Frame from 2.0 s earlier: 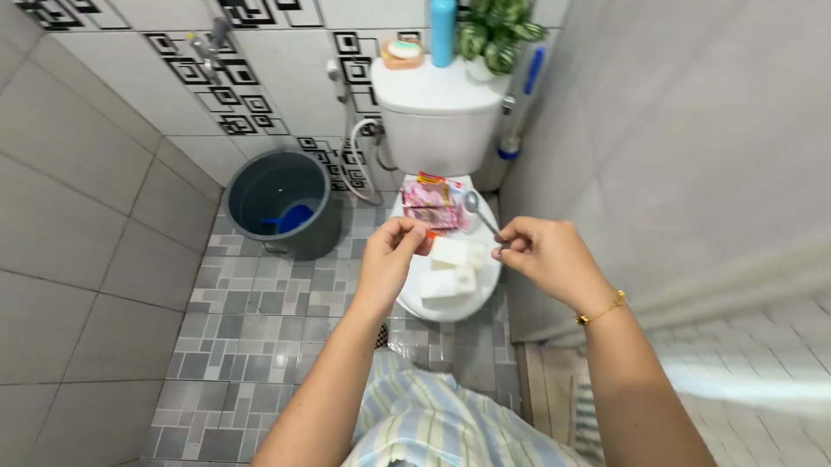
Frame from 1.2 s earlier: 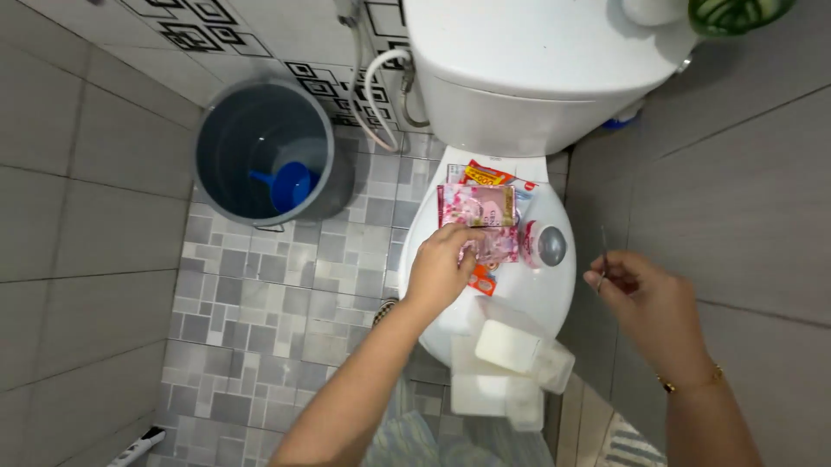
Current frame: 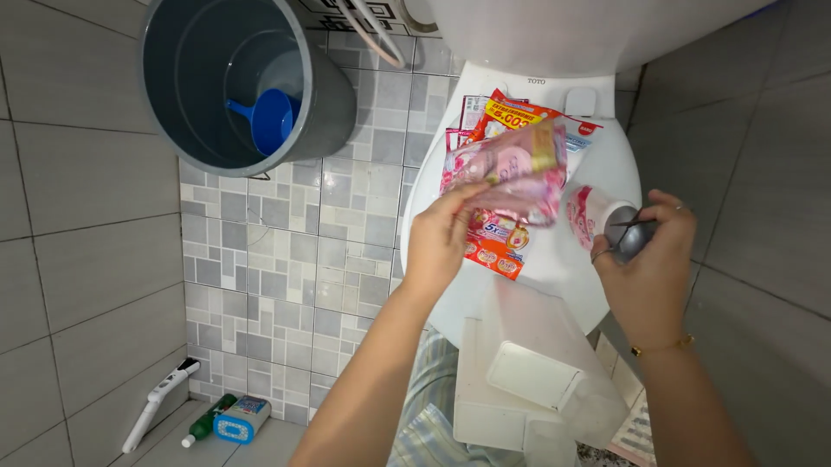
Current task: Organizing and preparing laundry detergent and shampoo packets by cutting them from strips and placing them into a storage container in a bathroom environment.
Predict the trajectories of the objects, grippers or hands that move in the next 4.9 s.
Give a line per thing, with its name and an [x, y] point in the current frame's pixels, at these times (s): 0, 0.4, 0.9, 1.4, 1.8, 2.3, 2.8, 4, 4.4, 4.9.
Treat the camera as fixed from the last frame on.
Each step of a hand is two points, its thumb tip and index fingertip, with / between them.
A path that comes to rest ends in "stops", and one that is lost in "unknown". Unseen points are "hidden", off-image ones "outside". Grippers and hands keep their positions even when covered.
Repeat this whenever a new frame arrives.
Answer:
small metal scissors: [631, 231] [612, 234] [598, 181] [583, 173] [556, 217] [557, 194] [508, 152] [466, 150] [520, 122] [649, 229]
pink floral Gentle Gen sachets: [509, 171] [442, 162] [487, 198] [497, 223] [507, 255] [502, 282] [457, 260] [314, 186] [412, 235] [514, 211]
orange Daia detergent bag: [509, 214] [509, 214] [509, 214] [509, 214] [509, 214] [509, 214] [509, 214] [509, 214] [518, 186] [540, 152]
left hand: [469, 211]/[489, 181] [404, 203]/[416, 189] [435, 255]/[455, 221] [463, 294]/[437, 229] [486, 266]/[465, 178] [447, 263]/[451, 223] [404, 256]/[426, 210] [316, 219]/[285, 186] [382, 255]/[372, 215] [490, 217]/[484, 184]
right hand: [598, 240]/[646, 213] [577, 244]/[633, 211] [646, 158]/[549, 172] [532, 235]/[526, 156] [525, 263]/[524, 190] [539, 238]/[511, 184] [490, 172]/[471, 174] [470, 162]/[464, 145] [506, 128]/[537, 102] [619, 228]/[662, 201]

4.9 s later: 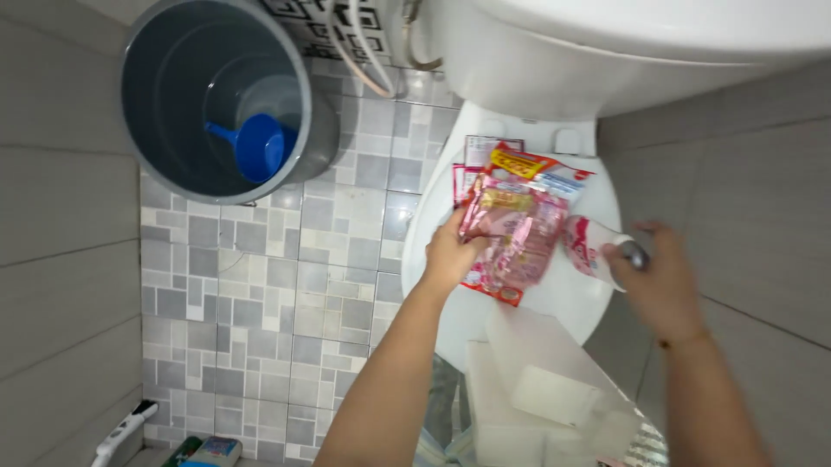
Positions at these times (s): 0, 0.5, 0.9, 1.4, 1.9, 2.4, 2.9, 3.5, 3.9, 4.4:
small metal scissors: [632, 252] [619, 230] [634, 213] [590, 188] [518, 165] [529, 195] [552, 187] [516, 206] [571, 201] hidden
pink floral Gentle Gen sachets: [512, 236] [538, 240] [537, 238] [375, 257] [362, 289] [390, 280] [461, 268] [446, 239] [527, 204] [496, 222]
orange Daia detergent bag: [532, 182] [525, 188] [515, 183] [337, 231] [328, 265] [373, 242] [453, 218] [418, 177] [373, 232] [370, 245]
maroon and white sachet strip: [474, 165] [474, 165] [474, 165] [474, 165] [478, 177] [490, 212] [480, 174] [469, 205] [463, 223] [467, 174]
left hand: [488, 241]/[480, 210] [533, 246]/[498, 239] [523, 238]/[501, 210] [347, 284]/[342, 262] [336, 305]/[328, 285] [364, 282]/[359, 259] [433, 267]/[432, 235] [388, 235]/[387, 199] [333, 235]/[342, 220] [323, 237]/[337, 224]
right hand: [608, 251]/[641, 226] [595, 244]/[619, 221] [597, 238]/[621, 207] [551, 211]/[563, 186] [479, 177]/[519, 172] [498, 216]/[521, 211] [520, 203]/[532, 194] [487, 232]/[495, 223] [545, 205]/[554, 195] [522, 222]/[540, 204]

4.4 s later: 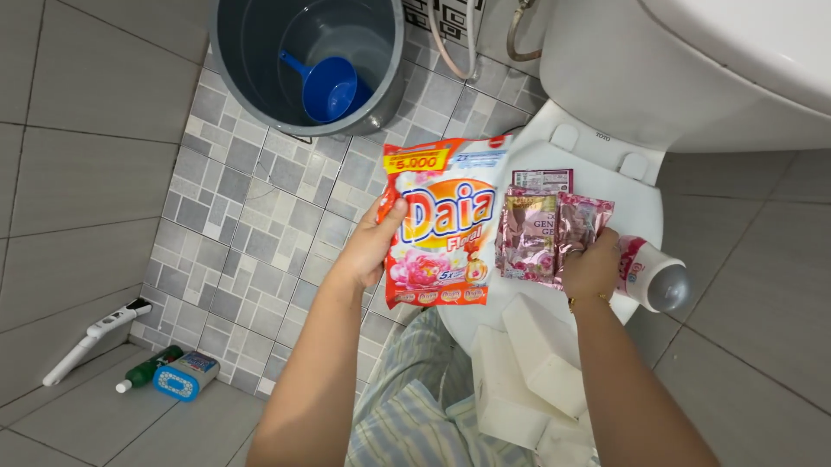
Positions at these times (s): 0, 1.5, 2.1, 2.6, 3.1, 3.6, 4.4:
small metal scissors: hidden [483, 231] [631, 411] hidden hidden hidden hidden
orange Daia detergent bag: [441, 223] [414, 251] [441, 451] hidden hidden hidden hidden
maroon and white sachet strip: [540, 183] [563, 209] stops
left hand: [401, 201]/[412, 193] [412, 276]/[343, 201] [330, 367]/[302, 326] unknown
right hand: [578, 245]/[601, 233] [459, 229]/[458, 213] [562, 388]/[573, 345] unknown

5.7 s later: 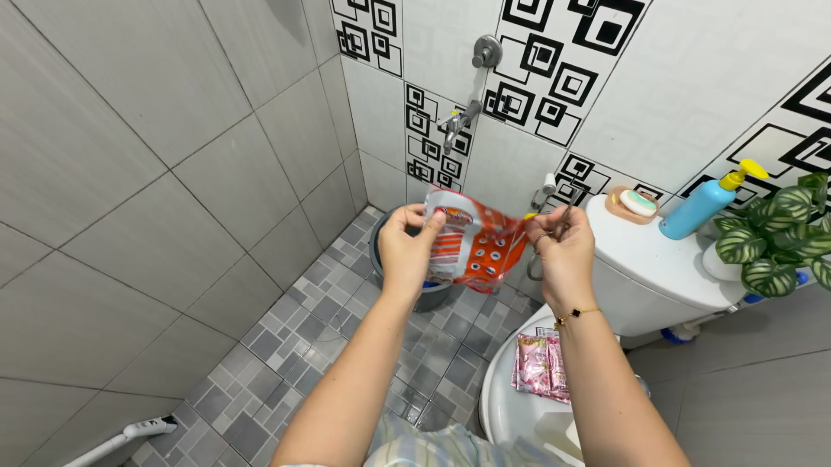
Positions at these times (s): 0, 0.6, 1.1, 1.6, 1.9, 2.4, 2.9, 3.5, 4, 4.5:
small metal scissors: [558, 226] [580, 224] [576, 228] [580, 228] [582, 230] [595, 239] [533, 246] [540, 239] [545, 236] [558, 231]
orange Daia detergent bag: [475, 243] [483, 242] [474, 251] [494, 273] [495, 276] [499, 271] [475, 270] [492, 274] [481, 266] [487, 278]
left hand: [441, 214]/[429, 226] [434, 201]/[432, 206] [446, 208]/[439, 207] [453, 264]/[462, 244] [453, 250]/[463, 250] [447, 249]/[450, 243] [476, 234]/[474, 230] [469, 265]/[468, 255] [462, 247]/[459, 246] [468, 257]/[474, 257]
right hand: [532, 223]/[548, 217] [545, 223]/[551, 207] [534, 233]/[540, 228] [540, 232]/[544, 217] [545, 233]/[546, 229] [555, 237]/[562, 221] [509, 241]/[527, 198] [511, 238]/[516, 240] [513, 238]/[520, 243] [522, 224]/[531, 204]

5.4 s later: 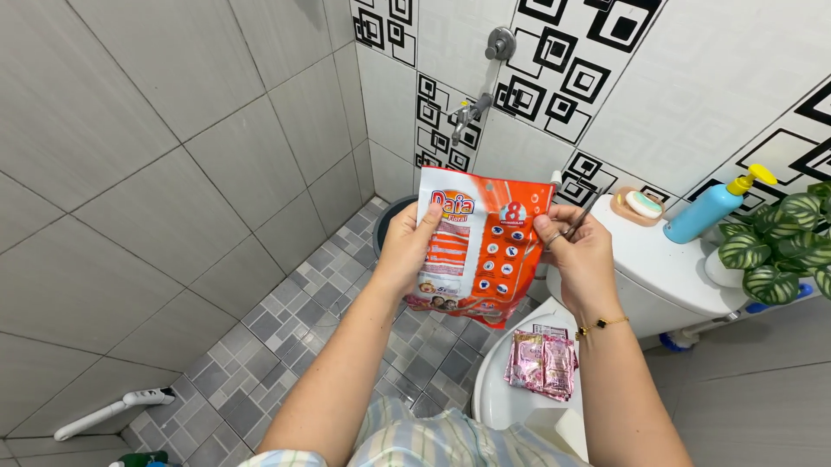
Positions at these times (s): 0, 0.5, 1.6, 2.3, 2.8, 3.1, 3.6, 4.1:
small metal scissors: [571, 228] [545, 233] [530, 270] [564, 279] [622, 297] [637, 311] [638, 312] [638, 321]
orange Daia detergent bag: [476, 246] [471, 245] [468, 250] [498, 263] [542, 292] [554, 296] [556, 299] [563, 309]
left hand: [435, 203]/[451, 210] [452, 231]/[455, 220] [475, 233]/[466, 232] [507, 244]/[504, 240] [555, 273]/[544, 267] [566, 283]/[556, 273] [569, 285]/[559, 276] [575, 296]/[567, 286]
right hand: [542, 217]/[545, 216] [512, 229]/[524, 200] [515, 303]/[523, 285] [546, 306]/[545, 293] [607, 327]/[656, 315] [622, 344]/[659, 332] [629, 346]/[681, 334] [631, 355]/[674, 347]

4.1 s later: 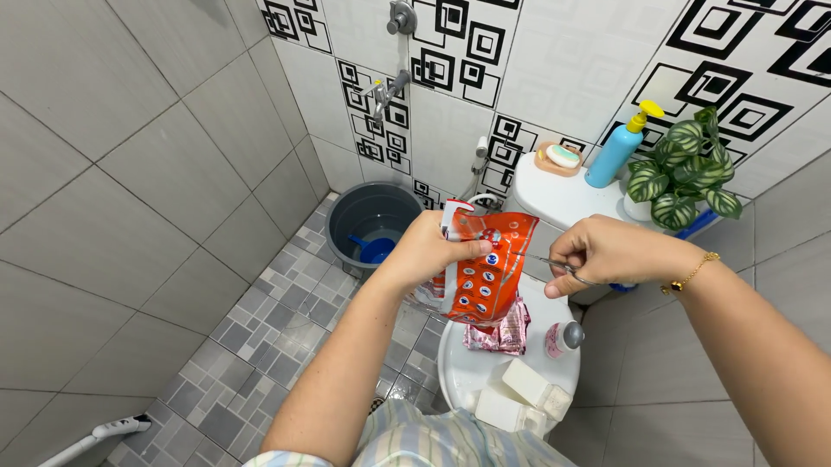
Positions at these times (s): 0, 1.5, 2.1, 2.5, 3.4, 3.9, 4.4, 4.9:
small metal scissors: [551, 263] [552, 266] [508, 252] [484, 240] [433, 232] [433, 238] [427, 243] [426, 242]
orange Daia detergent bag: [480, 265] [480, 266] [449, 255] [436, 252] [402, 244] [402, 247] [401, 260] [404, 263]
left hand: [488, 249]/[483, 242] [484, 245]/[480, 237] [453, 235]/[450, 228] [440, 232]/[439, 226] [409, 227]/[416, 225] [410, 229]/[418, 223] [411, 244]/[421, 235] [417, 251]/[425, 243]
right hand: [547, 296]/[586, 282] [537, 295]/[589, 276] [498, 279]/[547, 258] [480, 268]/[523, 252] [440, 251]/[455, 242] [442, 248]/[448, 237] [430, 248]/[434, 234] [439, 249]/[437, 236]

